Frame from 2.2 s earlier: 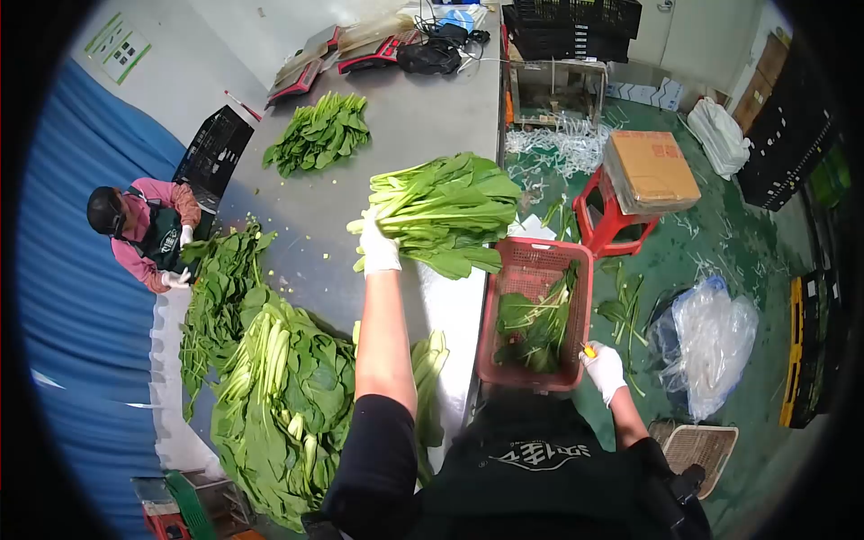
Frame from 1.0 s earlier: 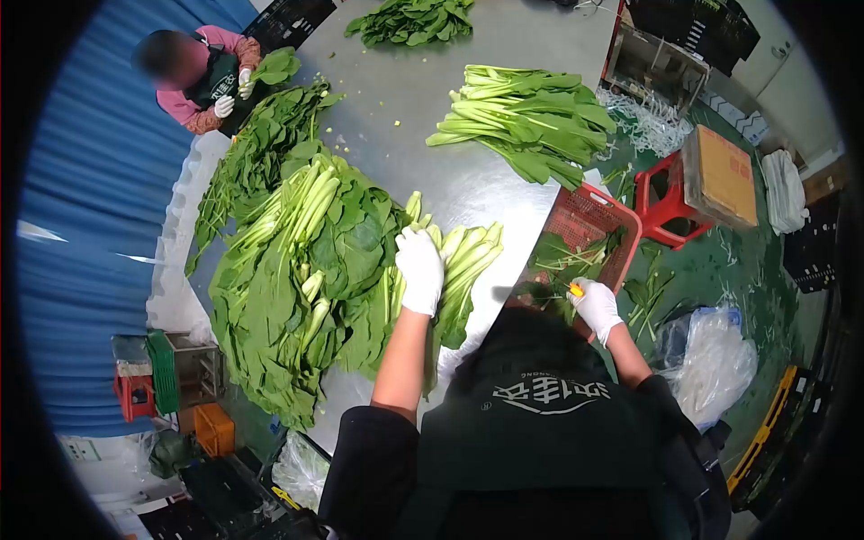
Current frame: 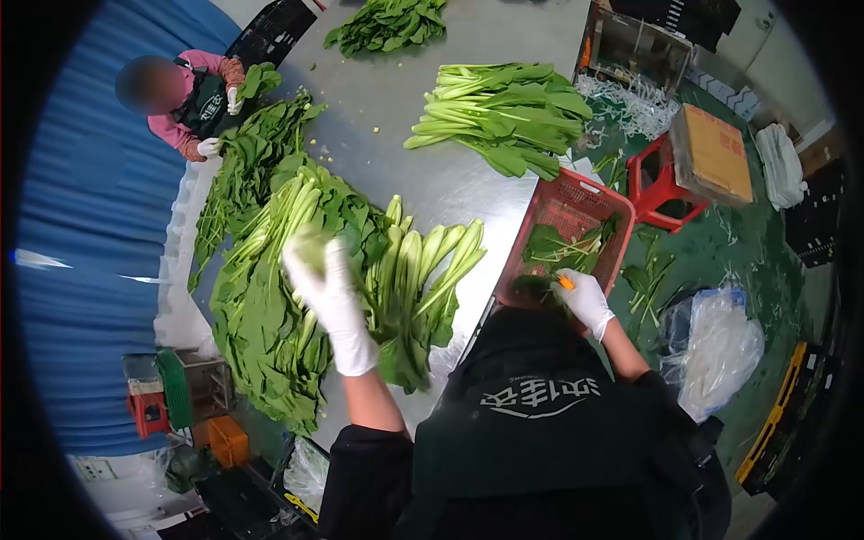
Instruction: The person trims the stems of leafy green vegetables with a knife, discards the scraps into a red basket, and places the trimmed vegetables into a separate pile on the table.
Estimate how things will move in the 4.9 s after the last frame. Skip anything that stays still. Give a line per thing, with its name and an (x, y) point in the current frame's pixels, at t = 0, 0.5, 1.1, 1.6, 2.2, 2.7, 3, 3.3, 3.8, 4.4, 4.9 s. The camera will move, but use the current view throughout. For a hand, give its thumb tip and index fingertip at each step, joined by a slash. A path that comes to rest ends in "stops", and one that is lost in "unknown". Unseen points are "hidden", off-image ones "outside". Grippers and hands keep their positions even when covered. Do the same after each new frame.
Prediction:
knife with orange handle: (562, 281) (585, 272) (595, 273) (570, 274) (581, 272) (554, 236) (551, 243) (554, 243) (632, 234) (558, 273) (557, 265)
bunch of leafy greens: (337, 290) (493, 299) (412, 306) (418, 301) (478, 300) (494, 306) (489, 307) (489, 298) (420, 298) (419, 298) (456, 300)
loose green leaf with stalk: hidden hidden hidden hidden hidden (519, 302) (517, 308) (512, 305) (592, 264) (585, 247) hidden
left hand: (341, 245)/(323, 235) (561, 274)/(556, 256) (478, 264)/(464, 255) (490, 263)/(481, 247) (538, 268)/(534, 262) (531, 260)/(541, 247) (522, 283)/(532, 265) (511, 264)/(518, 247) (445, 242)/(444, 234) (484, 241)/(475, 238) (516, 276)/(504, 253)
right hand: (554, 288)/(559, 275) (581, 278)/(585, 257) (589, 276)/(594, 269) (562, 281)/(568, 268) (571, 276)/(573, 268) (534, 253)/(526, 246) (532, 262)/(530, 257) (535, 258)/(535, 255) (614, 238)/(621, 224) (553, 279)/(558, 267) (559, 272)/(558, 250)

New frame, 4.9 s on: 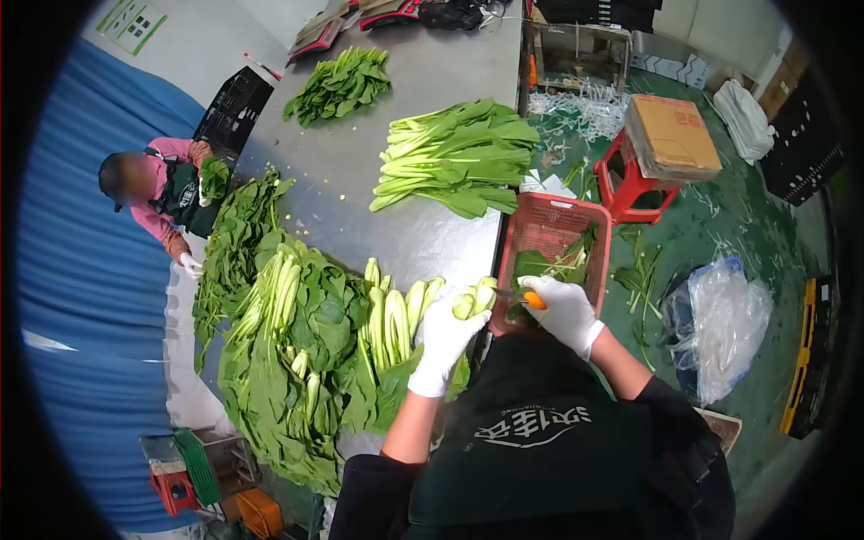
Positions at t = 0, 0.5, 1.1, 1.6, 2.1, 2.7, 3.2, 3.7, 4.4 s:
knife with orange handle: (527, 297) (545, 276) (530, 255) (615, 238) (600, 290) (567, 282) (544, 307) (536, 301) (580, 250)
bunch of leafy greens: (440, 348) (472, 329) (479, 312) (406, 244) (450, 144) stops
bunch of leafy greens: hidden hidden hidden (400, 337) (397, 335) (395, 333) (395, 353) (493, 336) (495, 325)
left hand: (489, 317)/(473, 297) (498, 309)/(484, 290) (504, 287)/(487, 260) (307, 233)/(317, 223) (378, 132)/(381, 133) (412, 332)/(383, 318) (419, 321)/(396, 307) (515, 319)/(499, 293) (492, 281)/(506, 260)
right hand: (530, 302)/(524, 282) (528, 296)/(521, 273) (508, 274)/(493, 251) (600, 246)/(606, 228) (588, 294)/(589, 289) (555, 289)/(559, 277) (536, 316)/(537, 301) (535, 306)/(532, 284) (560, 258)/(556, 252)

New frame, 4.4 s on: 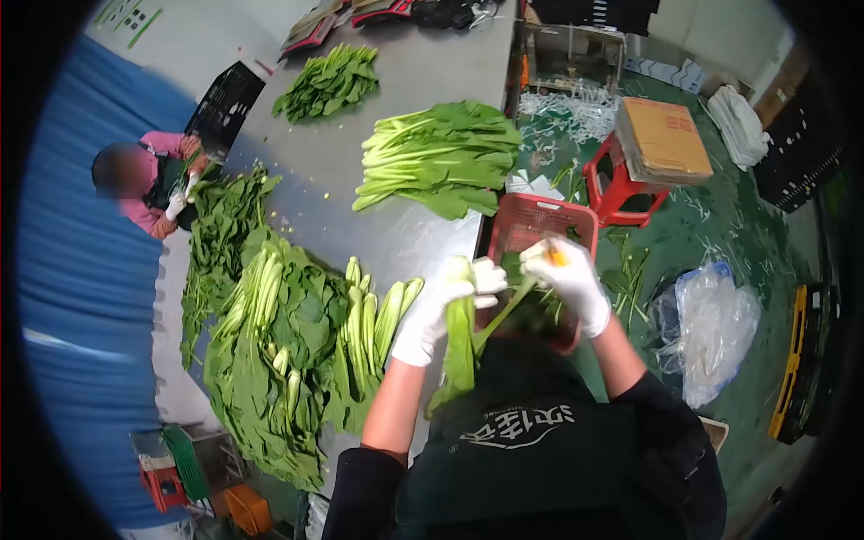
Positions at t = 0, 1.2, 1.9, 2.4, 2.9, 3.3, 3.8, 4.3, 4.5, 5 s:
knife with orange handle: (555, 255) (522, 268) (475, 303) (493, 297) (550, 283) (517, 243) (484, 246) (467, 237) (473, 230) (567, 245)
bunch of leafy greens: (459, 331) (373, 355) (284, 385) (430, 349) (462, 333) (471, 312) (457, 279) (455, 279) (460, 287) (432, 167)
loose green leaf with stalk: (505, 310) (502, 292) (501, 284) hidden hidden hidden hidden hidden hidden hidden
left hand: (462, 285)/(479, 264) (403, 311)/(384, 305) (240, 364)/(228, 354) (456, 325)/(443, 300) (483, 314)/(479, 291) (470, 273)/(466, 254) (410, 230)/(415, 220) (431, 233)/(427, 219) (440, 239)/(438, 227) (352, 135)/(358, 136)
right hand: (533, 263)/(530, 257) (509, 278)/(511, 257) (468, 313)/(466, 298) (488, 305)/(484, 282) (537, 293)/(535, 274) (497, 256)/(501, 253) (472, 261)/(471, 238) (448, 253)/(447, 242) (455, 250)/(456, 240) (553, 249)/(559, 239)

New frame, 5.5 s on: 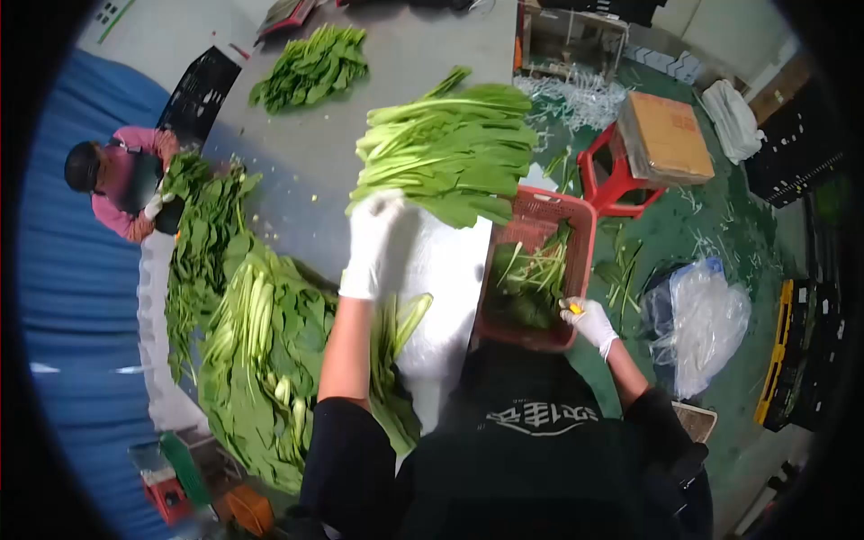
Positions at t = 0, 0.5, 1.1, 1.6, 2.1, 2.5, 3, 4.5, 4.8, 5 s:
knife with orange handle: (574, 308) (533, 324) (540, 316) (578, 300) (554, 310) (603, 269) (538, 312) (579, 304) (595, 320) (600, 326)
bunch of leafy greens: (394, 354) (389, 378) (425, 419) (519, 366) (505, 390) (401, 390) (409, 379) (425, 278) (428, 231) (438, 229)
loose green leaf with stalk: hidden hidden hidden hidden (527, 341) (544, 326) (509, 337) hidden hidden hidden
left hand: (401, 204)/(395, 194) (396, 320)/(388, 317) (444, 339)/(427, 321) (538, 333)/(528, 315) (529, 337)/(515, 317) (403, 334)/(390, 328) (417, 340)/(402, 337) (322, 276)/(327, 267) (406, 224)/(381, 203) (457, 228)/(428, 208)
right hand: (561, 314)/(563, 306) (527, 335)/(528, 322) (522, 325)/(518, 300) (568, 306)/(570, 296) (529, 326)/(524, 305) (582, 276)/(578, 265) (528, 319)/(526, 301) (570, 310)/(575, 298) (585, 323)/(590, 313) (593, 329)/(596, 322)

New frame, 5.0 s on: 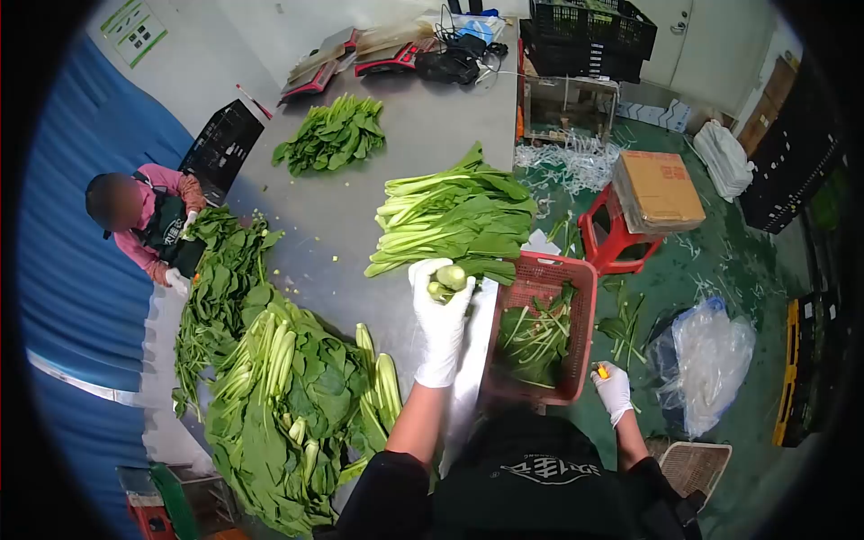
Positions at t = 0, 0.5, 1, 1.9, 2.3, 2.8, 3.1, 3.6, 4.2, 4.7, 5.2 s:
knife with orange handle: (601, 371) (599, 381) (579, 370) (530, 370) (543, 370) (570, 348) (554, 346) (629, 302) (556, 356) (536, 363) (571, 342)
bunch of leafy greens: (451, 286) (452, 189) (453, 181) stops
leafy green with thick stem: (386, 394) (388, 398) (390, 401) (418, 437) (491, 406) (501, 397) (501, 405) (439, 264) (446, 234) stops
slender leafy green stalk: (435, 419) (435, 419) (435, 419) (435, 419) (435, 419) (435, 419) (435, 419) (435, 419) (436, 406) (481, 410) (537, 391)
loose green leaf with stalk: hidden hidden hidden hidden hidden hidden (532, 402) (564, 336) (535, 336) hidden hidden
left hand: (469, 283)/(445, 265) (383, 181)/(393, 183) (412, 364)/(409, 356) (425, 405)/(412, 380) (527, 388)/(518, 364) (534, 382)/(524, 345) (522, 384)/(528, 349) (364, 242)/(375, 238) (446, 366)/(431, 363) (508, 369)/(506, 363) (533, 348)/(541, 343)
right hand: (595, 374)/(597, 367) (592, 384)/(599, 375) (572, 376)/(575, 366) (523, 378)/(522, 365) (547, 372)/(542, 356) (554, 361)/(547, 343) (537, 369)/(533, 360) (609, 306)/(623, 285) (547, 363)/(550, 349) (535, 370)/(531, 353) (554, 351)/(549, 345)

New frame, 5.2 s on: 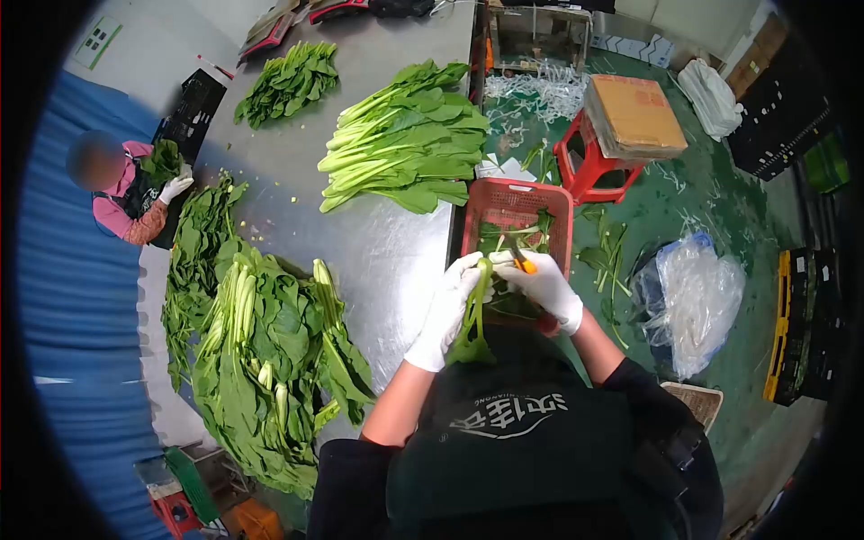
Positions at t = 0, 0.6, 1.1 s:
knife with orange handle: (522, 262) (555, 244) (475, 276)
slender leafy green stalk: (474, 313) (507, 270) (487, 245)
leafy green with thick stem: (333, 328) (331, 314) (387, 328)
left hand: (476, 267)/(488, 262) (332, 266)/(322, 268) (448, 285)/(435, 273)
right hand: (503, 272)/(499, 265) (541, 249)/(548, 230) (474, 280)/(473, 258)

